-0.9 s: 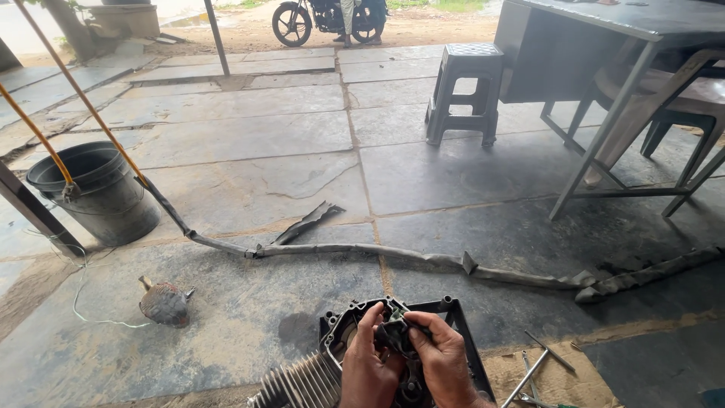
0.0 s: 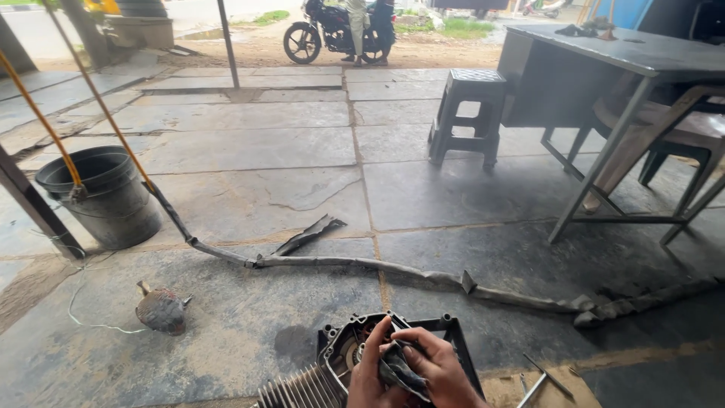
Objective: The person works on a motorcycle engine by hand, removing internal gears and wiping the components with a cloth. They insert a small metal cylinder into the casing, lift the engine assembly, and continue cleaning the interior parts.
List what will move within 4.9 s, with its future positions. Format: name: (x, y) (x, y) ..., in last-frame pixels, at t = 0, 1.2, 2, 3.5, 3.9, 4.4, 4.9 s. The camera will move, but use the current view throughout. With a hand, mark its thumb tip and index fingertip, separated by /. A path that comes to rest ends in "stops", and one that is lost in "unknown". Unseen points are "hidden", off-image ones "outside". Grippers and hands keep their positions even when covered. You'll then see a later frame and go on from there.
dark green patterned cloth: (402, 367) (419, 320) (411, 351) (411, 379) (409, 380) (408, 365) (396, 370)
left hand: (403, 376)/(383, 316) (433, 396)/(406, 320) (371, 345)/(363, 306) (400, 366)/(386, 328) (401, 359)/(390, 331) (395, 350)/(389, 337) (371, 335)/(381, 335)
right hand: (405, 347)/(395, 341) (424, 329)/(417, 327) (411, 359)/(404, 331) (403, 347)/(394, 346) (410, 341)/(401, 340) (420, 328)/(413, 331) (384, 372)/(381, 344)

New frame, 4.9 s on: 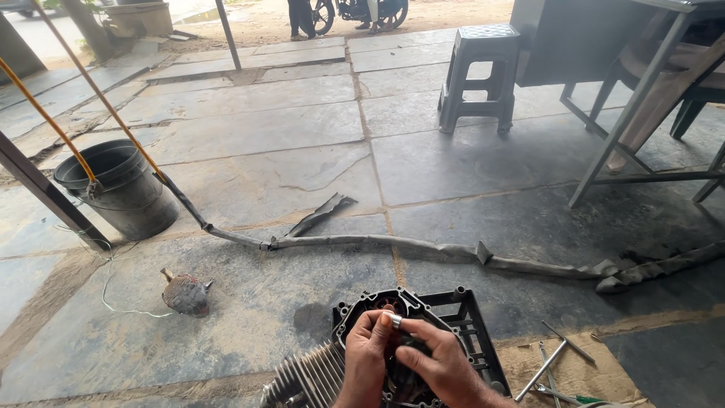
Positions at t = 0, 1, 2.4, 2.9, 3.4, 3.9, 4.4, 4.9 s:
dark green patterned cloth: (410, 347) (421, 357) (421, 366) (423, 368) (433, 358) (532, 270) (527, 273) (524, 274)
small silver metal cylinder: (393, 321) (397, 312) (393, 318) (403, 321) (390, 313) (394, 325) (401, 340) (408, 353)
left hand: (384, 313)/(395, 313) (390, 316)/(394, 309) (392, 322)/(397, 313) (404, 328)/(404, 318) (391, 323)/(391, 311) (396, 332)/(394, 313) (409, 369)/(410, 352) (420, 367)/(401, 355)
right hand: (398, 350)/(395, 322) (408, 342)/(397, 317) (408, 342)/(395, 323) (413, 335)/(405, 328) (422, 328)/(412, 321) (541, 247)/(546, 237) (529, 248)/(533, 240) (526, 252)/(529, 247)

